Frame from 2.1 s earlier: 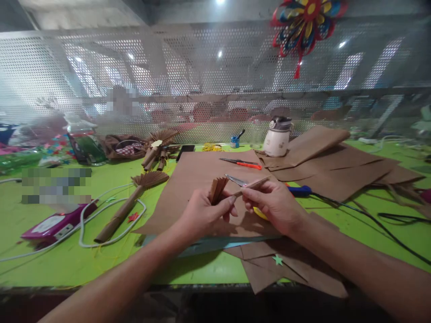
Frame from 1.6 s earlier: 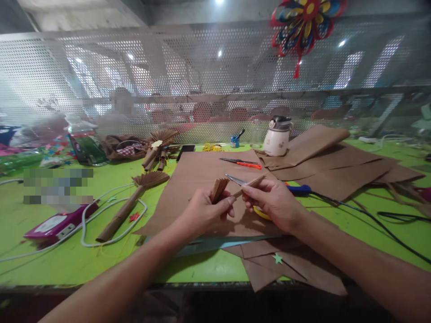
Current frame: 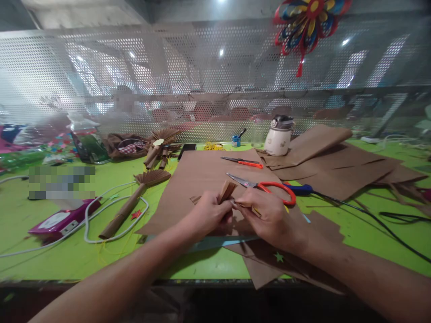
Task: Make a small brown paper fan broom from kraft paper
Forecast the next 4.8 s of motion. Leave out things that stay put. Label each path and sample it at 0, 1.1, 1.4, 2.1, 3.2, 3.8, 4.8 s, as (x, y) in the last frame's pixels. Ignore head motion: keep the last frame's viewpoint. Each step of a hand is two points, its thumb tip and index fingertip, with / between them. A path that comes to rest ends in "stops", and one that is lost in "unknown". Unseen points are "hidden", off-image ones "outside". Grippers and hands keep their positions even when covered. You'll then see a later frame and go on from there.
narrow folded kraft paper piece: (246, 206) (253, 186) (250, 186) (260, 181) stops
left hand: (236, 204)/(232, 217) (236, 198)/(235, 206) (232, 195)/(236, 196) (233, 195)/(238, 203) (234, 192)/(237, 200) (230, 188)/(234, 192) (231, 187)/(230, 195)
right hand: (241, 205)/(236, 211) (243, 193)/(244, 199) (243, 192)/(243, 192) (252, 195)/(250, 194) (246, 188)/(250, 192) (244, 191)/(253, 195) (244, 192)/(252, 195)

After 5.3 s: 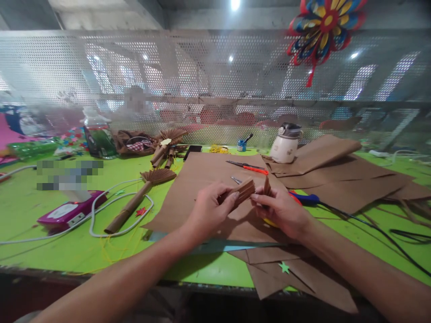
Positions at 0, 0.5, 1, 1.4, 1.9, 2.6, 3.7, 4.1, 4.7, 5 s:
pleated brown kraft paper piece: (241, 193) (249, 213) (251, 216) (249, 198) (244, 200) (239, 194) (227, 178) (218, 172) (206, 160) (207, 159)
narrow folded kraft paper piece: (266, 187) (271, 189) (271, 194) (282, 181) (271, 190) (270, 191) (282, 173) hidden hidden hidden
scissors with red and yellow handles: (261, 194) (261, 194) (261, 194) (261, 194) (261, 194) (261, 194) (261, 194) (257, 195) (251, 189) (245, 194)
left hand: (238, 195)/(242, 195) (248, 201)/(245, 208) (247, 206)/(243, 212) (246, 206)/(242, 206) (243, 194)/(239, 209) (234, 184)/(225, 201) (219, 178)/(217, 181) (211, 177)/(209, 177) (197, 170)/(191, 173) (199, 170)/(194, 171)
right hand: (251, 197)/(255, 197) (250, 200)/(252, 202) (252, 209)/(256, 211) (259, 192)/(257, 194) (249, 201)/(249, 202) (250, 207)/(255, 210) (270, 179)/(271, 182) (265, 209)/(256, 194) (256, 202)/(252, 193) (243, 202)/(245, 192)

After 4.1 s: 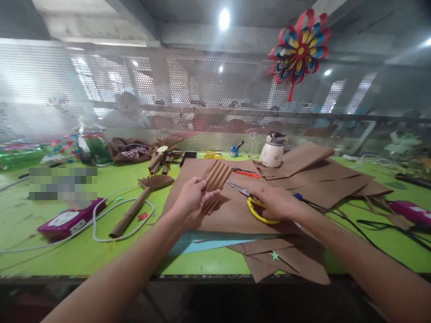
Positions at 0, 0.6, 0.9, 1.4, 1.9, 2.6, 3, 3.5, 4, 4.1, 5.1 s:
pleated brown kraft paper piece: (216, 177) (205, 166) (206, 165) (213, 168) (213, 167) (213, 166) (211, 166) (213, 167) (220, 171) stops
scissors with red and yellow handles: (251, 196) (244, 190) (239, 194) (238, 197) (237, 197) (236, 198) (236, 198) (237, 197) (237, 196) stops
left hand: (210, 181)/(208, 181) (197, 175)/(193, 178) (199, 175)/(195, 176) (205, 176)/(203, 177) (204, 174)/(202, 175) (204, 174)/(202, 174) (203, 174)/(202, 174) (203, 174)/(202, 175) (211, 179)/(209, 181) stops
right hand: (258, 209)/(249, 195) (250, 201)/(246, 194) (239, 201)/(240, 194) (237, 205)/(237, 195) (237, 206)/(237, 195) (237, 205)/(236, 198) (238, 205)/(237, 198) (238, 202)/(237, 195) unknown

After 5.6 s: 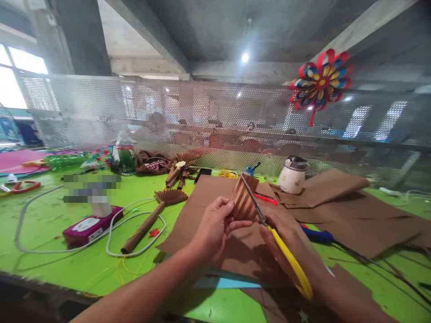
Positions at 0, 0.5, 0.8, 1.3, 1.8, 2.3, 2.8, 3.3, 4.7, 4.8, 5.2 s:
pleated brown kraft paper piece: (244, 198) (245, 199) (245, 199) (244, 199) (245, 201) (245, 200) (244, 202) (234, 199) (257, 225) (258, 225) (262, 231)
scissors with red and yellow handles: (266, 223) (266, 225) (265, 224) (264, 224) (265, 224) (266, 224) (269, 218) (275, 216) (275, 229) stops
left hand: (235, 204)/(233, 208) (238, 203)/(234, 209) (241, 201)/(234, 210) (242, 201)/(235, 210) (243, 202)/(236, 211) (243, 203)/(235, 211) (239, 206)/(235, 210) (231, 200)/(229, 201) (255, 218)/(251, 226) (255, 220)/(253, 221) (256, 225)/(263, 220)

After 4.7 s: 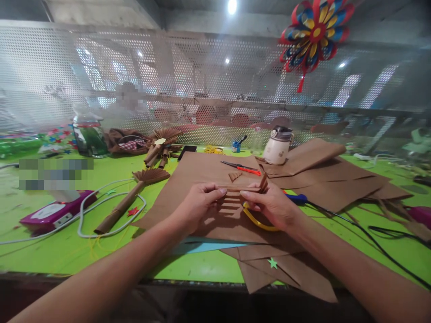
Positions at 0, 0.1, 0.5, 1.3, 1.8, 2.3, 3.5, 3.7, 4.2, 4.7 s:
pleated brown kraft paper piece: (232, 197) (234, 197) (238, 202) (237, 198) (238, 204) (235, 196) (235, 195) (237, 195) (240, 195) (246, 194)
narrow folded kraft paper piece: (263, 182) (264, 183) (266, 183) (261, 189) (267, 184) (259, 190) (256, 193) (256, 193) (255, 193) (261, 188)
left hand: (230, 191)/(227, 198) (231, 192)/(230, 193) (232, 197)/(239, 192) (236, 201)/(243, 196) (236, 204)/(240, 207) (231, 203)/(240, 199) (234, 205)/(241, 201) (235, 205)/(241, 206) (237, 206)/(241, 206) (241, 205)/(242, 208)
right hand: (243, 195)/(246, 197) (244, 193)/(247, 197) (246, 190)/(253, 198) (239, 196)/(243, 204) (244, 191)/(245, 196) (238, 199)/(242, 205) (236, 204)/(240, 210) (236, 204)/(236, 210) (236, 202)/(239, 206) (242, 199)/(244, 203)

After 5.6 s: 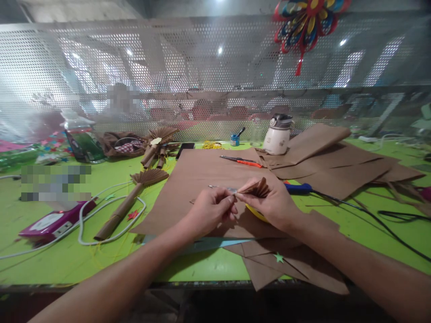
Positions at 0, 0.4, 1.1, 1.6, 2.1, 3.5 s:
pleated brown kraft paper piece: (240, 192) (231, 202) (218, 175) (189, 162) (195, 167) (166, 152)
narrow folded kraft paper piece: (258, 188) (247, 207) (267, 167) (259, 156) (262, 139) hidden
left hand: (238, 197)/(236, 207) (235, 200)/(231, 208) (226, 183)/(223, 192) (200, 166)/(197, 175) (204, 170)/(201, 180) (180, 158)/(180, 162)
right hand: (237, 195)/(239, 198) (239, 206)/(232, 207) (249, 172)/(247, 172) (260, 166)/(259, 163) (257, 144)/(258, 142) (210, 211)/(208, 204)

